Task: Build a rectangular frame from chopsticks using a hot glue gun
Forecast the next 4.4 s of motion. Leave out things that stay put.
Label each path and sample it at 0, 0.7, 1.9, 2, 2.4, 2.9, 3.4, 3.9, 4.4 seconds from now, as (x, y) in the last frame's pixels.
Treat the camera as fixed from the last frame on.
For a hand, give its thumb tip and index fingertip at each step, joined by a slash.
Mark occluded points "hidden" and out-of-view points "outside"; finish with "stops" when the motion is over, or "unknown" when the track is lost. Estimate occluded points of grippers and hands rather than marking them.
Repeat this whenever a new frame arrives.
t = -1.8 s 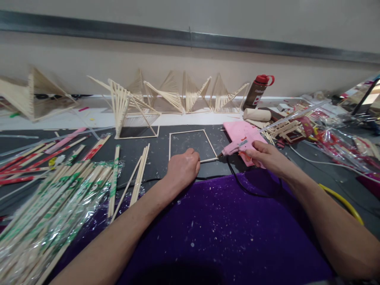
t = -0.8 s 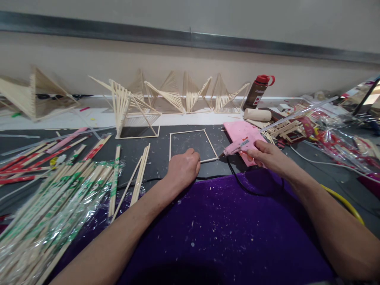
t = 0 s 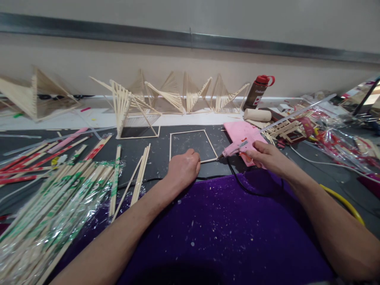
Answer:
pink hot glue gun: (243, 146) (261, 138) (256, 143) stops
right hand: (245, 151)/(254, 157) (260, 140)/(263, 143) (232, 156)/(230, 157) (227, 154)/(224, 156) (220, 155)/(218, 156) (220, 158)/(219, 160) (220, 158)/(221, 164) stops

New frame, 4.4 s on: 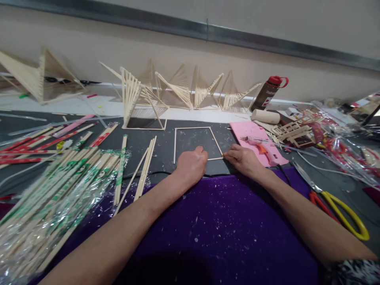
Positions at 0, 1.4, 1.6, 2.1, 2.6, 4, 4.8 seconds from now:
single wooden chopstick: (207, 160) (203, 156) (204, 156) (204, 158) (205, 158) (198, 163) (195, 173)
left hand: (207, 159)/(202, 163) (202, 155)/(199, 157) (203, 156)/(200, 157) (204, 157)/(201, 160) (205, 159)/(201, 161) (179, 149)/(172, 150) (176, 151)/(171, 150)
right hand: (227, 157)/(225, 162) (227, 159)/(221, 158) (227, 158)/(224, 159) (229, 157)/(226, 157) (241, 142)/(235, 140) (211, 166)/(207, 165) (189, 164)/(187, 164)

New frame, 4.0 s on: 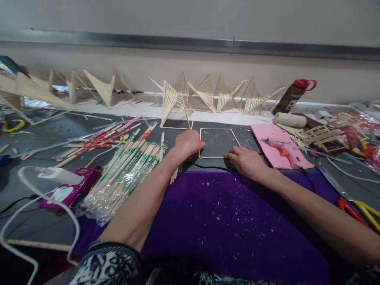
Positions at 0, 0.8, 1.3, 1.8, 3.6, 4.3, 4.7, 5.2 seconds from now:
pink hot glue gun: (284, 146) (284, 146) (284, 146) hidden (294, 138) (271, 127) (262, 133) (259, 136)
single wooden chopstick: (218, 158) (216, 166) (208, 165) (221, 166) (225, 160) (222, 147) (215, 138) (214, 140)
left hand: (204, 143)/(198, 145) (201, 145)/(196, 145) (200, 144)/(197, 143) (201, 141)/(197, 144) (224, 161)/(223, 160) (223, 147)/(223, 146) (213, 138)/(212, 138) (213, 138)/(211, 141)
right hand: (232, 160)/(227, 159) (212, 156)/(210, 157) (202, 155)/(202, 155) (242, 121)/(245, 124) (290, 142)/(293, 145) (273, 135)/(267, 132) (264, 137)/(259, 145) (260, 141)/(258, 150)

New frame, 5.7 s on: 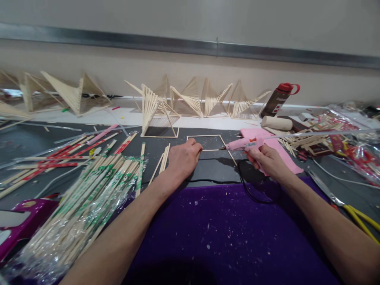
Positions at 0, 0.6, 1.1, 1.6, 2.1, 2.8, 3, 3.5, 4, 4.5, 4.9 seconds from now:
pink hot glue gun: (250, 145) (249, 146) (248, 146) (247, 147) (247, 146) (242, 151) (244, 148) (254, 141) (253, 142) (253, 142) (257, 139)
single wooden chopstick: (203, 150) (202, 151) (202, 152) (203, 154) (202, 148) (209, 155) (207, 152) (211, 162) (206, 161) (214, 160) (206, 156)
left hand: (201, 150)/(199, 153) (201, 151)/(199, 153) (200, 152)/(198, 154) (202, 154)/(200, 156) (200, 151)/(199, 152) (210, 158)/(210, 159) (207, 156)/(208, 158) (217, 166)/(213, 171) (216, 168)/(214, 171) (217, 169)/(218, 170) (210, 160)/(206, 163)
right hand: (250, 150)/(252, 161) (248, 152)/(251, 160) (249, 151)/(251, 161) (247, 153)/(249, 162) (248, 151)/(249, 161) (243, 155)/(243, 167) (246, 152)/(245, 163) (254, 144)/(252, 154) (252, 145)/(250, 156) (253, 145)/(251, 156) (258, 143)/(253, 152)

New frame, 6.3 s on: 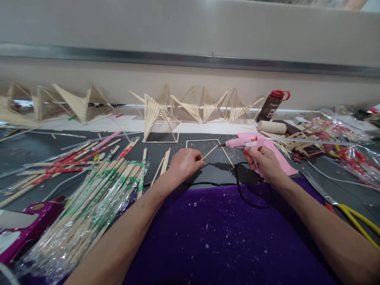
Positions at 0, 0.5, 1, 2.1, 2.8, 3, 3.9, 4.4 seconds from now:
pink hot glue gun: (248, 143) (248, 143) (248, 143) (245, 146) (246, 141) (233, 146) (230, 149) (241, 143)
single wooden chopstick: (202, 160) (202, 160) (202, 161) (201, 160) (212, 153) (220, 163) (224, 168) (222, 167)
left hand: (204, 163)/(202, 163) (203, 163)/(202, 163) (204, 163)/(202, 164) (203, 163)/(201, 164) (217, 158)/(215, 163) (231, 170)/(229, 166) (241, 178)/(239, 170) (234, 168)/(233, 168)
right hand: (247, 149)/(250, 160) (246, 150)/(250, 162) (246, 150)/(249, 162) (243, 153)/(248, 165) (246, 149)/(240, 147) (240, 154)/(232, 152) (239, 154)/(228, 152) (248, 148)/(236, 146)

